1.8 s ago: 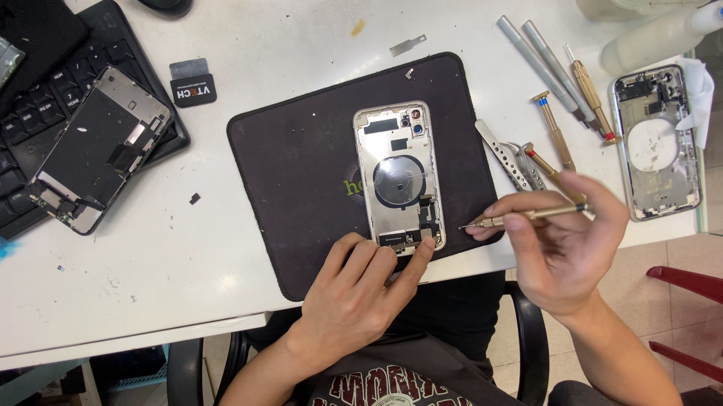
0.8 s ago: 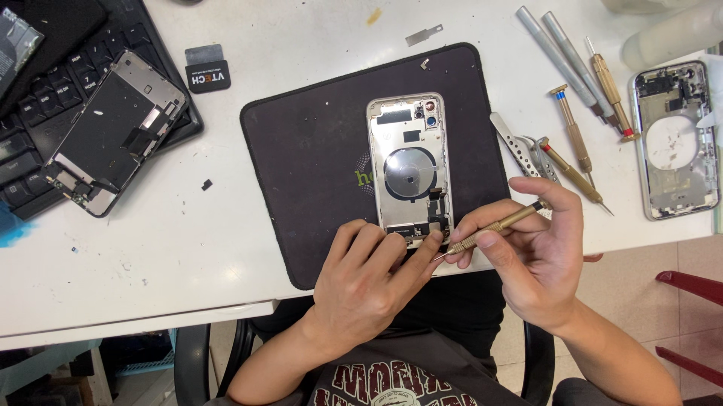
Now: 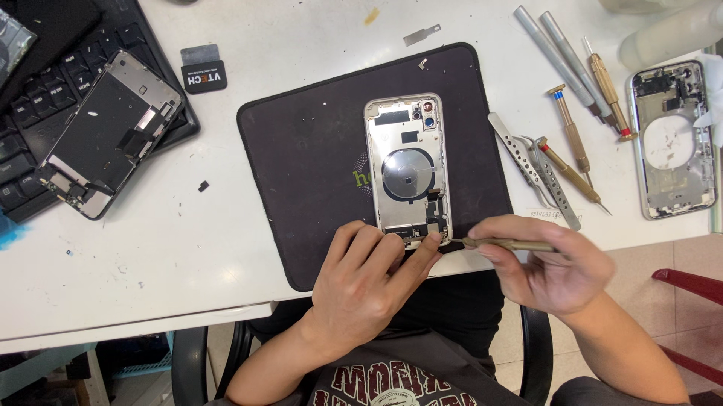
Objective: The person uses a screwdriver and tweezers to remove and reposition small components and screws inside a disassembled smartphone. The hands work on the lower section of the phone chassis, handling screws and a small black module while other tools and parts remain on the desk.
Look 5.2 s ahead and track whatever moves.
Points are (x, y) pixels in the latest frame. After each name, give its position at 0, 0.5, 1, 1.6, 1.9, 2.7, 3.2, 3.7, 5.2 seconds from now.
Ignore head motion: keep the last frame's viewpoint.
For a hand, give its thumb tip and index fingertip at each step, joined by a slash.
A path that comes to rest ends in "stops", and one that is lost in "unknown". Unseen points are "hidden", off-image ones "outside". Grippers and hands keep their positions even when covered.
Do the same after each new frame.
gold precision screwdriver with black cap: (511, 244) (499, 245) (481, 260) (465, 247) (465, 251) (465, 251) (422, 93) (356, 81) (522, 185)
left hand: (432, 260)/(437, 232) (421, 259)/(436, 230) (414, 260)/(434, 229) (415, 260)/(433, 231) (417, 262)/(431, 231) (415, 266)/(430, 233) (418, 266)/(427, 236) (424, 265)/(427, 236) (429, 261)/(433, 233)
right hand: (492, 248)/(543, 208) (478, 251)/(517, 217) (480, 273)/(479, 266) (465, 256)/(473, 238) (459, 256)/(471, 240) (460, 252)/(477, 239) (407, 107)/(439, 54) (350, 81)/(352, 41) (515, 179)/(554, 123)

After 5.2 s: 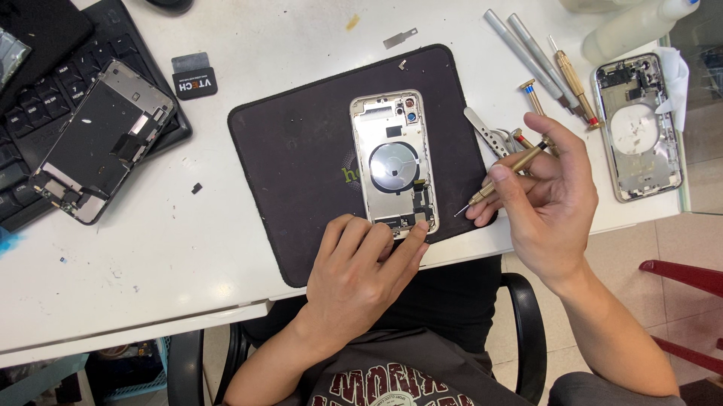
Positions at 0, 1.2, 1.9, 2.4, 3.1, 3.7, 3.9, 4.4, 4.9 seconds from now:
gold precision screwdriver with black cap: (505, 175) (481, 210) (458, 218) (451, 219) (445, 225) (549, 172) (473, 130) (332, 99) (333, 96)
left hand: (421, 252)/(424, 223) (421, 251)/(422, 222) (417, 253)/(422, 222) (417, 253)/(419, 223) (413, 253)/(419, 222) (386, 257)/(383, 227) (374, 258)/(368, 230) (367, 262)/(360, 227) (367, 260)/(359, 228)
right hand: (499, 170)/(530, 115) (473, 210)/(509, 174) (463, 223)/(457, 198) (450, 224)/(453, 203) (445, 230)/(446, 213) (530, 174)/(621, 107) (469, 130)/(520, 60) (331, 101)/(328, 56) (331, 96)/(327, 51)

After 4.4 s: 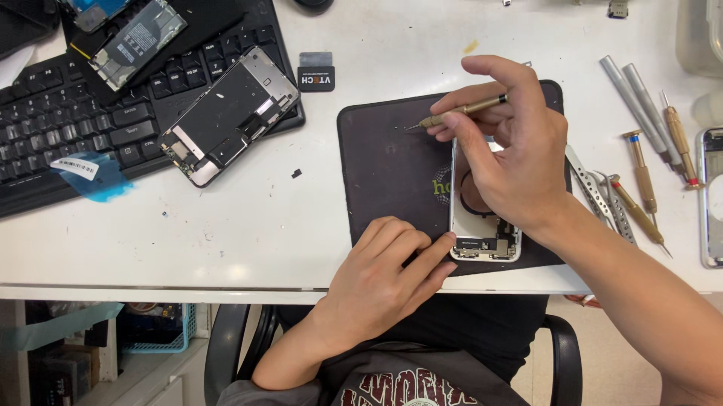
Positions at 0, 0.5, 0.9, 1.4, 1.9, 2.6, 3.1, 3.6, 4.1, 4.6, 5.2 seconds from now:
gold precision screwdriver with black cap: (459, 112) (459, 109) (517, 195) (505, 225) (504, 225) (553, 240) (536, 264) (532, 265) (520, 265) (510, 263) (513, 263)
left hand: (450, 272)/(452, 238) (449, 270)/(449, 238) (438, 241)/(424, 218) (437, 242)/(432, 230) (436, 244)/(431, 235) (447, 252)/(443, 233) (474, 276)/(481, 258) (478, 277)/(478, 258) (475, 276)/(473, 259) (472, 276)/(475, 258) (476, 275)/(479, 254)
right hand: (454, 113)/(471, 72) (455, 108)/(470, 67) (510, 189)/(536, 139) (501, 231)/(528, 180) (499, 231)/(524, 183) (550, 245)/(606, 201) (522, 267)/(564, 249) (519, 270)/(560, 249) (516, 269)/(540, 258) (506, 276)/(516, 263) (508, 275)/(519, 262)

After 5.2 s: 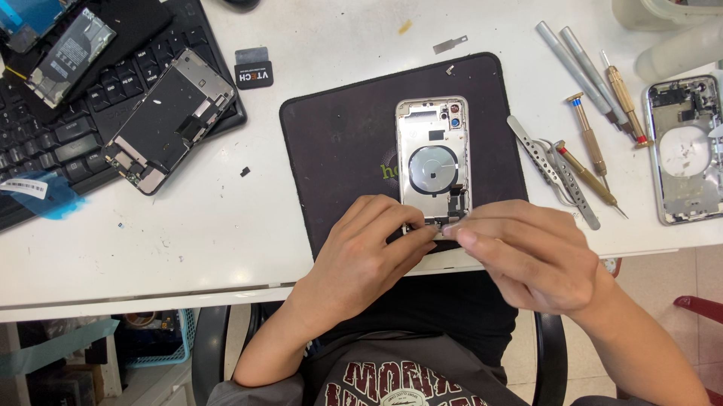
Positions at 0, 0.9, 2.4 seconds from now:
gold precision screwdriver with black cap: (454, 235) (461, 235) (399, 97)
left hand: (431, 252)/(431, 231) (433, 252)/(437, 216) (391, 225)/(384, 208)
right hand: (456, 247)/(454, 232) (464, 248)/(463, 233) (394, 98)/(397, 47)

